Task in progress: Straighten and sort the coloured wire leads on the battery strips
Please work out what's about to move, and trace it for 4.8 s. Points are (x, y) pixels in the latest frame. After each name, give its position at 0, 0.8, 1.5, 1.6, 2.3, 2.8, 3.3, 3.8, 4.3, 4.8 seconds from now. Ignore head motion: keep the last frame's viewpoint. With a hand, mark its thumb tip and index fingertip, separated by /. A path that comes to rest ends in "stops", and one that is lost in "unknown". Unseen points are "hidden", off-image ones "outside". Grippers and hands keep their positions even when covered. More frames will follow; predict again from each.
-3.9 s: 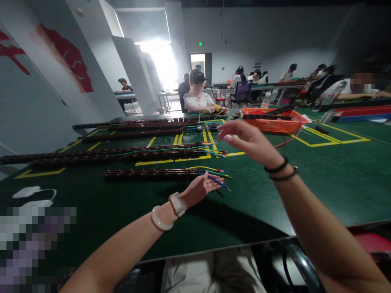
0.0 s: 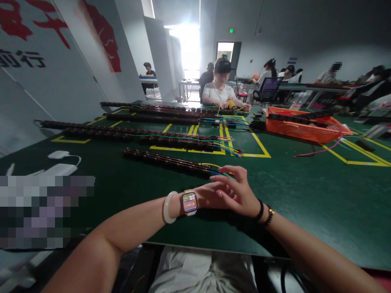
left hand: (230, 182)/(234, 189) (241, 205)/(230, 202) (222, 173)/(225, 173) (221, 172)/(225, 173) (222, 171)/(229, 173) (222, 172)/(229, 173) (222, 172)/(230, 178) (222, 170)/(232, 177) (221, 169)/(229, 174) (234, 181)/(236, 193)
right hand: (218, 191)/(211, 178) (221, 177)/(226, 178) (222, 178)/(220, 176) (221, 179)/(219, 174) (229, 171)/(227, 168) (230, 171)/(234, 173) (229, 176)/(236, 181) (228, 171)/(229, 170) (227, 182)/(235, 187) (227, 179)/(237, 180)

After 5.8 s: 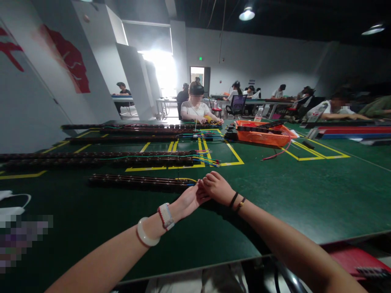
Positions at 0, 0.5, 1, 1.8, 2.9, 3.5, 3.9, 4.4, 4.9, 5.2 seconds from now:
left hand: (201, 183)/(205, 185) (201, 183)/(206, 187) (203, 182)/(210, 186) (204, 184)/(210, 186) (203, 184)/(211, 189) (204, 184)/(212, 188) (214, 191)/(216, 202) (215, 192)/(218, 202) (210, 187)/(216, 200) (202, 183)/(210, 187)
right hand: (203, 188)/(202, 187) (204, 191)/(211, 187) (207, 180)/(212, 180) (210, 187)/(217, 187) (209, 178)/(216, 180) (207, 190)/(215, 193) (209, 188)/(215, 188) (205, 187)/(204, 176) (203, 185)/(203, 186) (204, 184)/(205, 186)

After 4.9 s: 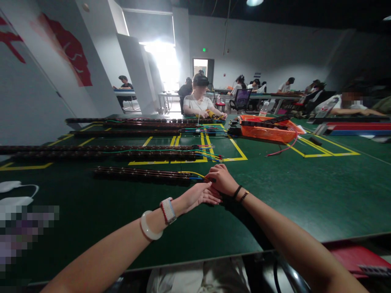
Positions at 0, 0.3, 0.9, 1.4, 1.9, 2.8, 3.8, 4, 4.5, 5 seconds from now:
left hand: (212, 182)/(218, 195) (204, 178)/(212, 182) (202, 176)/(206, 180) (202, 175)/(208, 179) (203, 176)/(210, 179) (203, 177)/(211, 180) (204, 178)/(212, 182) (204, 177)/(212, 181) (205, 178)/(211, 181) (209, 181)/(212, 187)
right hand: (205, 180)/(205, 181) (206, 179)/(207, 181) (204, 184)/(205, 176) (208, 184)/(209, 182) (209, 174)/(211, 174) (212, 186)/(216, 182) (211, 176)/(214, 175) (212, 175)/(220, 180) (211, 187)/(217, 188) (211, 184)/(222, 183)

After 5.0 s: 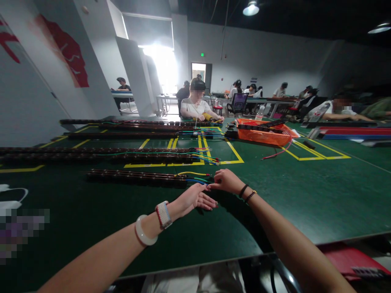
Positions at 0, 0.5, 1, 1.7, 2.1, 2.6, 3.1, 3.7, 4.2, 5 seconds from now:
short black battery strip with coloured leads: (139, 177) (141, 178) (136, 174) (141, 164) (143, 162) (144, 155) stops
long black battery strip with coloured leads: (97, 151) (97, 151) (97, 151) (98, 151) (106, 148) (103, 143) (114, 127) (105, 130) (88, 122) (107, 156)
left hand: (206, 184)/(209, 190) (183, 198)/(179, 202) (139, 178)/(110, 175) (147, 168)/(113, 167) (147, 166)/(114, 164) (149, 162)/(122, 159) (148, 158)/(129, 154) (63, 136)/(98, 126) (30, 127)/(65, 123) (92, 153)/(108, 151)
right hand: (208, 187)/(218, 186) (197, 184)/(198, 173) (191, 172)/(193, 171) (200, 152)/(200, 149) (197, 151)/(201, 151) (198, 137)/(201, 134) (188, 101)/(195, 99) (171, 99)/(183, 97) (171, 111)/(182, 112) (199, 160)/(204, 159)

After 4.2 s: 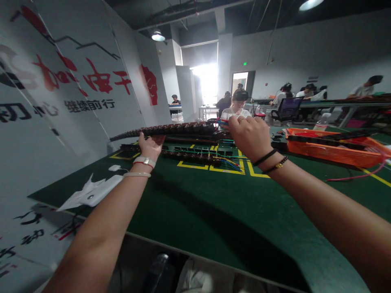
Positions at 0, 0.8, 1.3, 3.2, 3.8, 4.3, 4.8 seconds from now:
long black battery strip with coloured leads: (162, 130) (169, 155) (164, 165) (165, 169) (164, 169) (162, 167) (168, 166)
left hand: (140, 133)/(153, 131) (163, 152)/(171, 151) (163, 167)/(167, 165) unknown
right hand: (226, 125)/(233, 125) (244, 168)/(248, 169) (242, 186)/(244, 186) (243, 189)/(241, 182) (243, 189)/(241, 182) (242, 185)/(242, 186) (245, 194)/(243, 195)

